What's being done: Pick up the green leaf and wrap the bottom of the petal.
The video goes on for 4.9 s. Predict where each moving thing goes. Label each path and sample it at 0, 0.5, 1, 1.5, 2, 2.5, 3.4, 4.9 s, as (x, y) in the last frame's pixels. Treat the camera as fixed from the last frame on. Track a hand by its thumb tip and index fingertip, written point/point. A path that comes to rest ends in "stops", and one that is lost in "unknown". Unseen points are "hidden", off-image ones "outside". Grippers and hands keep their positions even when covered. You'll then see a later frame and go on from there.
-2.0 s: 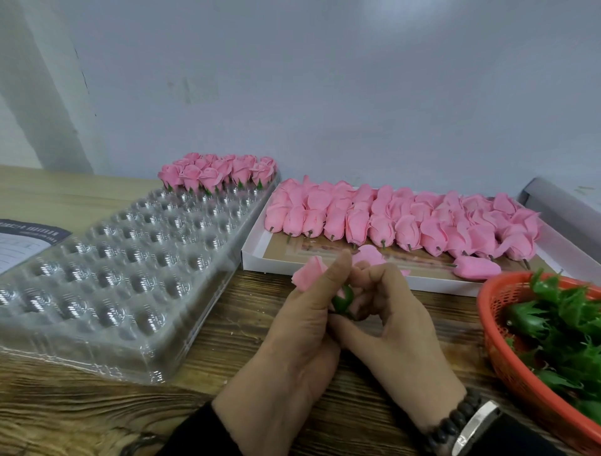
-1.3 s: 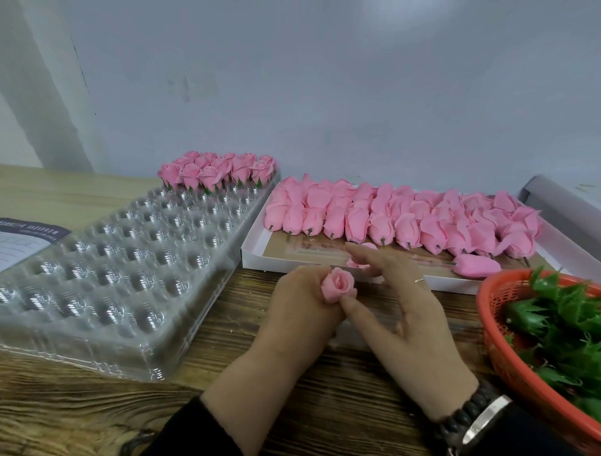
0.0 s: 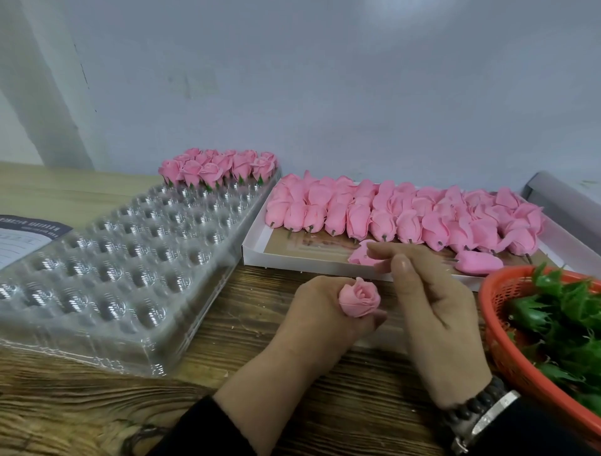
pink rose with green calyx: (359, 298) (376, 304) (359, 294) (385, 303) (362, 295) (384, 304) hidden (320, 274)
left hand: (391, 315)/(381, 328) (398, 309)/(409, 309) (391, 294)/(390, 310) (377, 299)/(393, 285) (392, 309)/(403, 318) (397, 311)/(411, 311) (385, 309)/(405, 288) (367, 256)/(370, 248)
right hand: (390, 258)/(366, 246) (335, 302)/(327, 280) (376, 270)/(348, 246) (351, 280)/(324, 272) (342, 319)/(341, 249) (352, 293)/(329, 284) (357, 278)/(325, 274) (324, 307)/(336, 274)

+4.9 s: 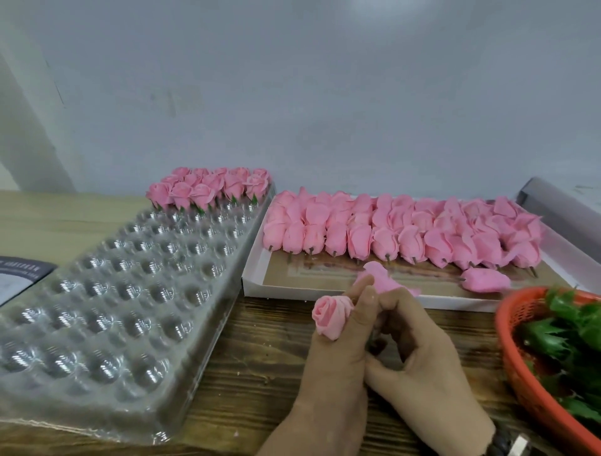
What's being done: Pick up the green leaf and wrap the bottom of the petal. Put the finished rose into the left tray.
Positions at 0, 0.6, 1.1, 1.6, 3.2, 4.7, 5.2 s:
pink rose with green calyx: (332, 316) (357, 305) (348, 320) (345, 320) (229, 195) (226, 199) (226, 199)
left hand: (384, 299)/(380, 280) (400, 329)/(356, 283) (379, 321)/(368, 304) (374, 323)/(363, 316) (229, 199)/(224, 189) (460, 258)/(462, 255) (487, 275)/(482, 262)
right hand: (339, 352)/(351, 319) (361, 338)/(375, 318) (362, 357)/(361, 322) (352, 351)/(359, 325) (351, 326)/(335, 332) unknown

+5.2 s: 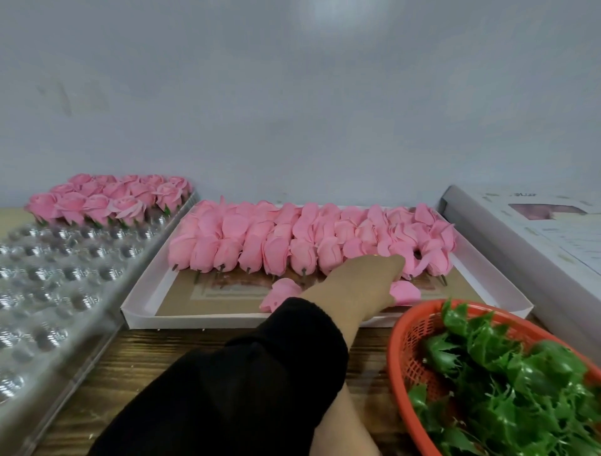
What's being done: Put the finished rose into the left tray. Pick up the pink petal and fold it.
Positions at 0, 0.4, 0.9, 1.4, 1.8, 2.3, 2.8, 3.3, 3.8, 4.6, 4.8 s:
pink rosebud on short stem: (403, 293) (365, 235) (258, 347) (270, 348) (310, 313) (313, 313) (271, 335) (237, 375) (250, 376) (257, 363) (261, 364)
pink lobed petal layer: (281, 295) (281, 295) (281, 295) (281, 295) (283, 292) (273, 294) (217, 356) (220, 358) (228, 359) (239, 361) (241, 362)
left hand: (397, 287)/(393, 273) (359, 249)/(348, 239) (249, 366)/(249, 348) (262, 336)/(256, 332) (295, 289)/(283, 274) (256, 271)/(258, 283) (177, 299)/(234, 307) (202, 317)/(240, 315) (199, 318)/(238, 314) (223, 322)/(264, 321) (222, 321)/(264, 322)

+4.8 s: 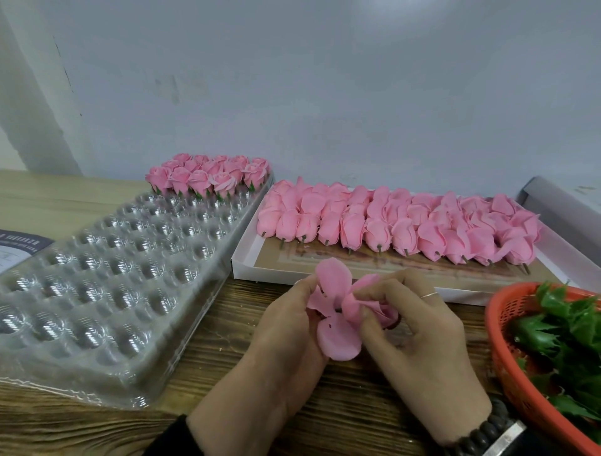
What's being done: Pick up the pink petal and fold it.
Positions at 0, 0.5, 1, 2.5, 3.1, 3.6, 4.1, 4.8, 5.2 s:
pink rosebud on short stem: (364, 307) (357, 314) (340, 318) (377, 294) (364, 280) (387, 292) (389, 297) (376, 301) (384, 312)
pink lobed petal layer: (336, 310) (342, 316) (334, 321) (355, 315) (353, 300) (383, 307) (382, 309) (370, 311) (377, 317)
left hand: (321, 274)/(354, 281) (319, 269)/(367, 286) (325, 274)/(362, 285) (359, 307)/(376, 282) (346, 287)/(362, 267) (376, 306)/(381, 276) (385, 304)/(410, 299) (381, 338)/(398, 330) (406, 345)/(402, 306)
right hand: (354, 307)/(346, 304) (347, 314)/(333, 301) (334, 312)/(325, 318) (358, 299)/(366, 271) (334, 334)/(339, 264) (329, 320)/(346, 304) (350, 323)/(340, 275) (334, 301)/(335, 285) (343, 317)/(340, 284)

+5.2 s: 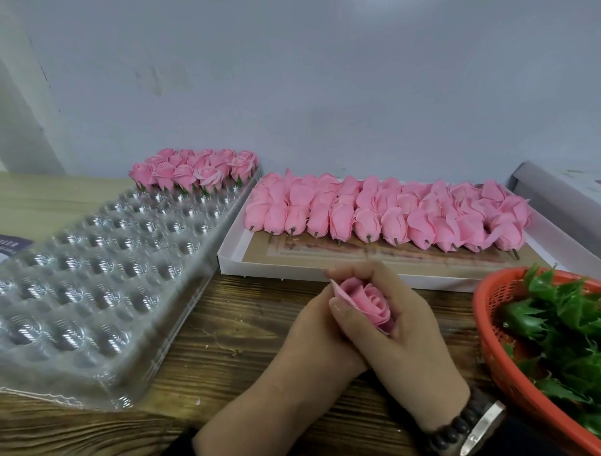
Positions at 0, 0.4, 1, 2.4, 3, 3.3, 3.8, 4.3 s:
pink rosebud on short stem: (369, 302) (294, 274) (300, 281) (318, 277) (308, 292) (309, 295) (297, 281) (329, 308)
pink lobed petal layer: (361, 307) (303, 273) (307, 283) (318, 279) (314, 300) (313, 302) (297, 284) (328, 310)
left hand: (393, 335)/(389, 296) (364, 283)/(347, 257) (342, 279)/(345, 275) (371, 280)/(385, 276) (328, 261)/(342, 267) (321, 257)/(322, 278) (347, 283)/(318, 219) (352, 311)/(343, 208)
right hand: (326, 309)/(324, 276) (359, 295)/(357, 274) (320, 319)/(324, 325) (317, 303)/(334, 288) (299, 325)/(320, 303) (297, 328)/(304, 298) (335, 306)/(332, 286) (312, 311)/(309, 310)

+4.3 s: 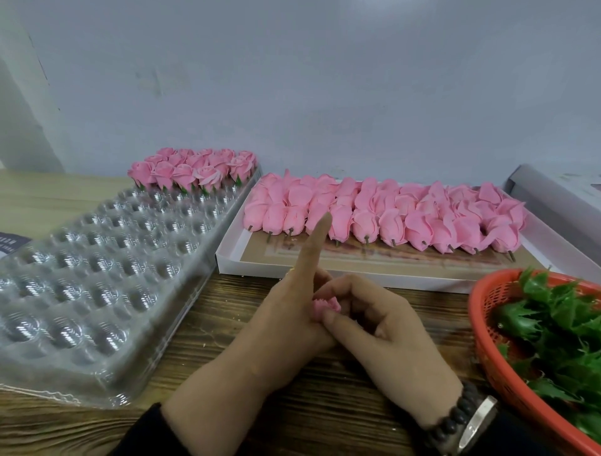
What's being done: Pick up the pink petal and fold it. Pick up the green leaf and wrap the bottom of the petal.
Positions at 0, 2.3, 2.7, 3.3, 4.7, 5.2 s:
pink rosebud on short stem: (326, 307) (342, 297) (346, 287) (353, 272) (340, 288) (342, 286)
pink lobed petal layer: (325, 310) (338, 297) (342, 288) (348, 272) (333, 287) (336, 286)
green leaf calyx: hidden hidden (380, 250) (295, 276) (313, 282) (322, 282)
right hand: (310, 311)/(306, 310) (336, 294)/(343, 282) (338, 292)/(351, 301) (351, 277)/(359, 265) (338, 294)/(333, 287) (336, 292)/(329, 281)

